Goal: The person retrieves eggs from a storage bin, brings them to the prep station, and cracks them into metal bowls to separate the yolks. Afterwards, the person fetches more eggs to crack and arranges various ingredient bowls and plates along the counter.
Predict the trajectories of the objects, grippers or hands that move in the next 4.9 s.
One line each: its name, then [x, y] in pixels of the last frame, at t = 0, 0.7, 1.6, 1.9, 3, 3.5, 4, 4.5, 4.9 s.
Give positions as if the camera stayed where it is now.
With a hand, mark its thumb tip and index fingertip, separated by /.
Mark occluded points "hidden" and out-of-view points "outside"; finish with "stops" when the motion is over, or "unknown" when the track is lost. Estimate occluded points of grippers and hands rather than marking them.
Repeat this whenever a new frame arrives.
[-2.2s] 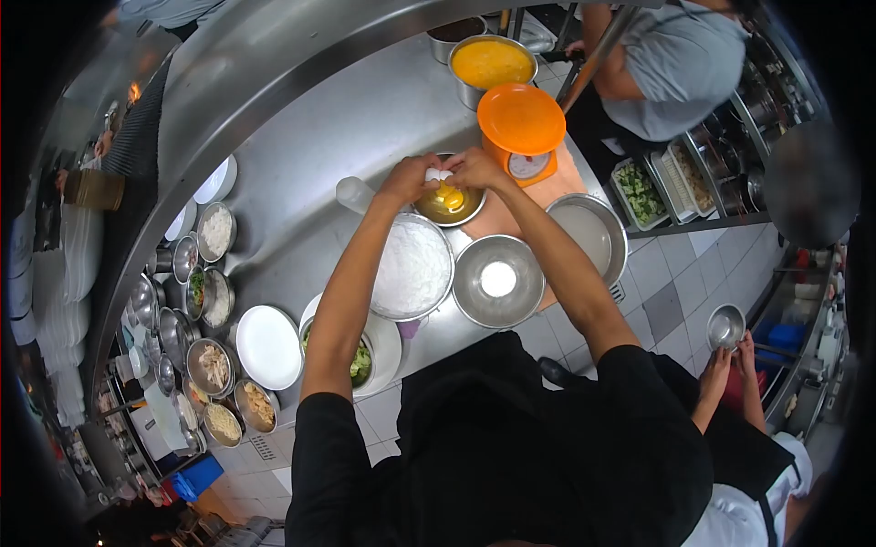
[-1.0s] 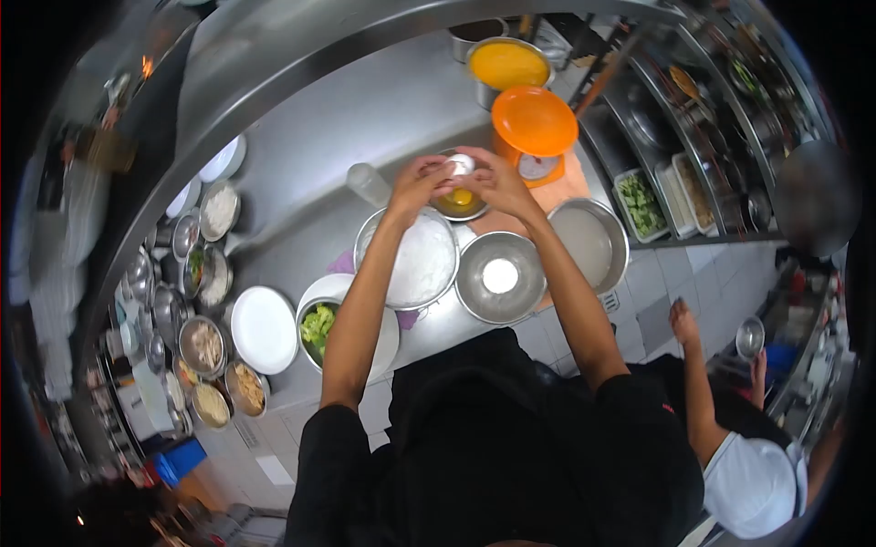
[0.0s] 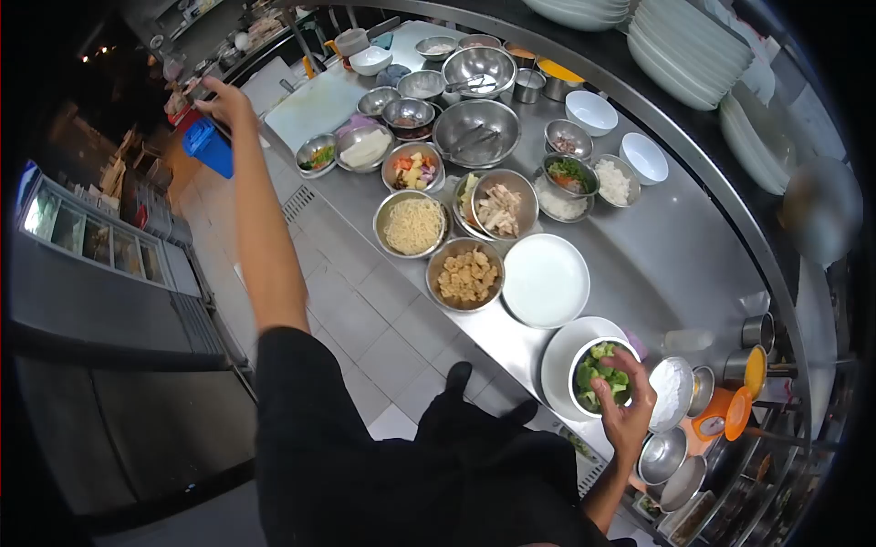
small steel bowl of cracked eggs: [699, 391] [699, 391] [700, 395] [697, 393] [757, 384] [765, 379] [762, 378] [759, 375] [755, 372]
egg yolk: [695, 391] [695, 391] [695, 391] [695, 391] [758, 386] [761, 380] [764, 374] [766, 369] [762, 365]
egg yolk: [688, 398] [688, 398] [688, 398] [688, 398] [748, 391] [758, 385] [756, 383] [753, 376] [751, 373]
left hand: [216, 80]/[210, 103] [689, 389]/[691, 383] [702, 366]/[701, 359] [701, 367]/[697, 358] [758, 359]/[756, 354] [768, 355]/[764, 351] [767, 356]/[764, 348] [761, 353]/[758, 343] [755, 348]/[750, 343]
right hand: [597, 374]/[620, 347] [714, 427]/[710, 423] [698, 414]/[700, 414] [697, 412]/[698, 412] [768, 381]/[763, 378] [766, 370]/[759, 373] [755, 375]/[755, 379] [772, 366]/[767, 374] [773, 362]/[769, 369]

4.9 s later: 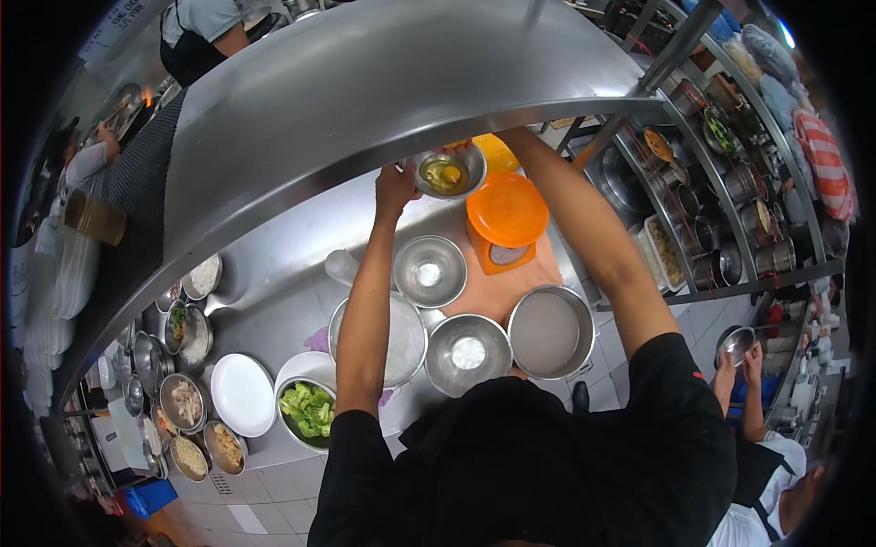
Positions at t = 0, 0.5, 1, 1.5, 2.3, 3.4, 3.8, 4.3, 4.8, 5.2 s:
small steel bowl of cracked eggs: [449, 170] [443, 174] [440, 182] [433, 182] [430, 180] [427, 191] [428, 198] [428, 200] [408, 186] [313, 248]
egg yolk: [450, 174] [450, 177] [444, 183] [448, 195] hidden [425, 165] [430, 178] [468, 137] hidden hidden
left hand: [414, 158]/[405, 164] [409, 165]/[401, 170] [404, 171]/[396, 175] [403, 173]/[394, 177] [398, 180]/[388, 182] [398, 194]/[392, 198] [400, 204]/[394, 208] [400, 204]/[394, 207] [381, 196]/[376, 204] [286, 275]/[276, 274]
right hand: [464, 121]/[473, 131] [488, 113]/[497, 121] [428, 163]/[438, 166] [430, 196]/[432, 194] [498, 277]/[493, 273] [395, 170]/[417, 171] [402, 178]/[423, 182] [442, 126]/[452, 131] [471, 122]/[474, 108] [531, 187]/[529, 175]

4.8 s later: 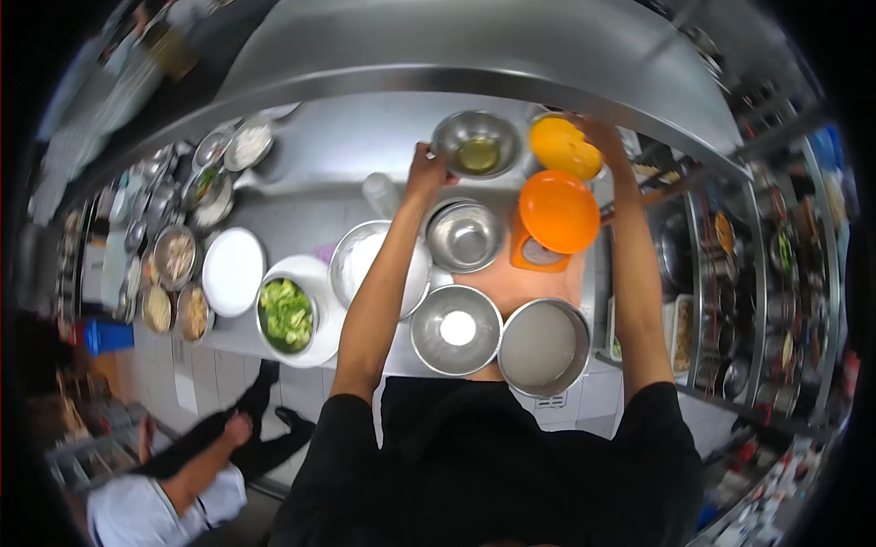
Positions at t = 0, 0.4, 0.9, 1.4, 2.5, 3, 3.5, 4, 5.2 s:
small steel bowl of cracked eggs: [476, 145] [367, 157] [272, 188] [254, 196] hidden hidden hidden hidden [258, 193]
left hand: [447, 142]/[439, 148] [323, 172]/[315, 169] [265, 206]/[256, 211] [249, 202]/[249, 207] [339, 490]/[335, 488] [345, 490]/[341, 488] [344, 489]/[340, 487] [348, 488]/[344, 485] [310, 474]/[307, 472]
right hand: [562, 115]/[571, 105] [592, 198]/[595, 187] [519, 352]/[526, 353] [540, 351]/[542, 345] [412, 299]/[411, 293] [390, 314]/[387, 303] [411, 304]/[414, 288] unknown

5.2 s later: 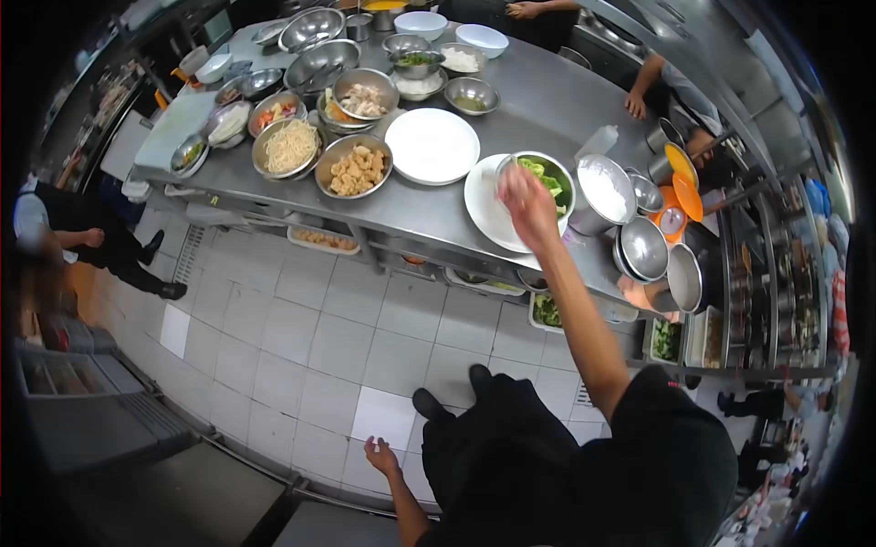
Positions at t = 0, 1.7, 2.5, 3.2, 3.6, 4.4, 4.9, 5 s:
left hand: [380, 436]/[372, 434] [356, 382]/[355, 383] [295, 269]/[295, 269] [295, 86]/[299, 89] [326, 88]/[327, 91] [289, 109]/[281, 104] outside outside
right hand: [516, 174]/[508, 167] [576, 75]/[568, 84] [528, 288]/[528, 287] [426, 128]/[423, 128] [629, 205]/[630, 202] [676, 272]/[683, 273] [616, 254]/[619, 260] [574, 247]/[576, 251]

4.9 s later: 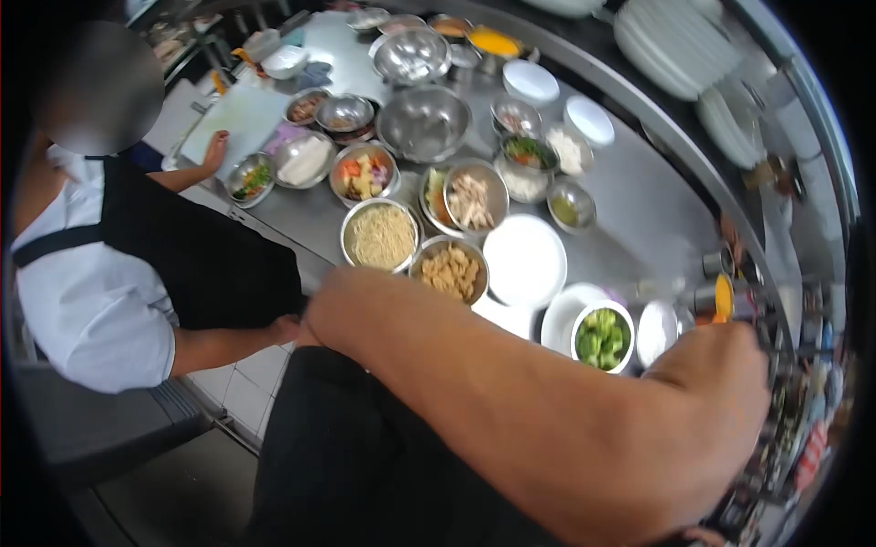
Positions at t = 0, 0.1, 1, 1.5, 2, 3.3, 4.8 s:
steel bowl of white rolls: [302, 159] [302, 159] [302, 159] [302, 159] [305, 160] [249, 118] [303, 160]
left hand: [672, 445]/[696, 423] [645, 483]/[683, 464] [298, 118]/[299, 127] [296, 116]/[294, 126] [287, 138]/[284, 140] [224, 116]/[224, 115] [282, 154]/[276, 146]
right hand: [641, 406]/[642, 406] [613, 398]/[614, 397] [502, 370]/[501, 384] [465, 406]/[460, 419] [455, 377]/[452, 391] [440, 334]/[443, 347] [477, 329]/[472, 346]

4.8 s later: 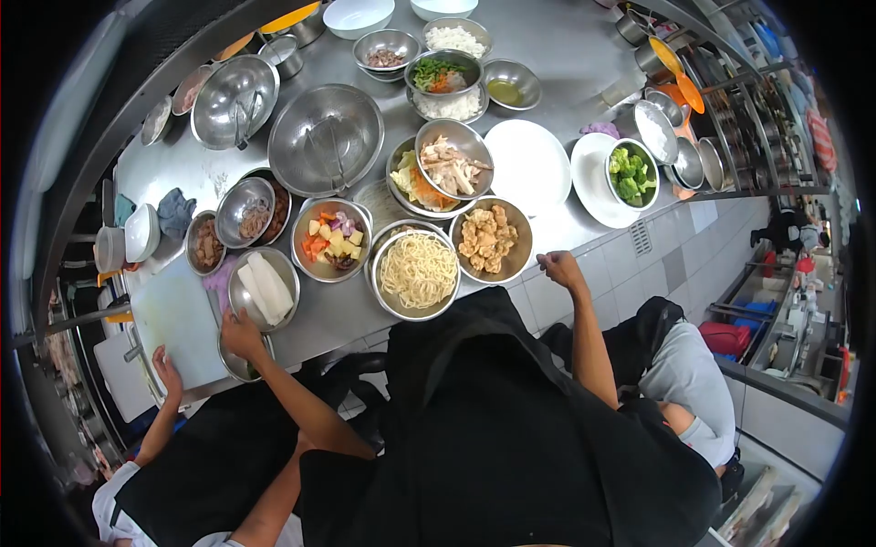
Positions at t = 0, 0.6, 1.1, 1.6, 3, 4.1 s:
left hand: [241, 306]/[228, 306] [242, 307]/[230, 310] [228, 299]/[225, 303] [222, 261]/[222, 263] [225, 262]/[223, 275] [216, 261]/[208, 266]

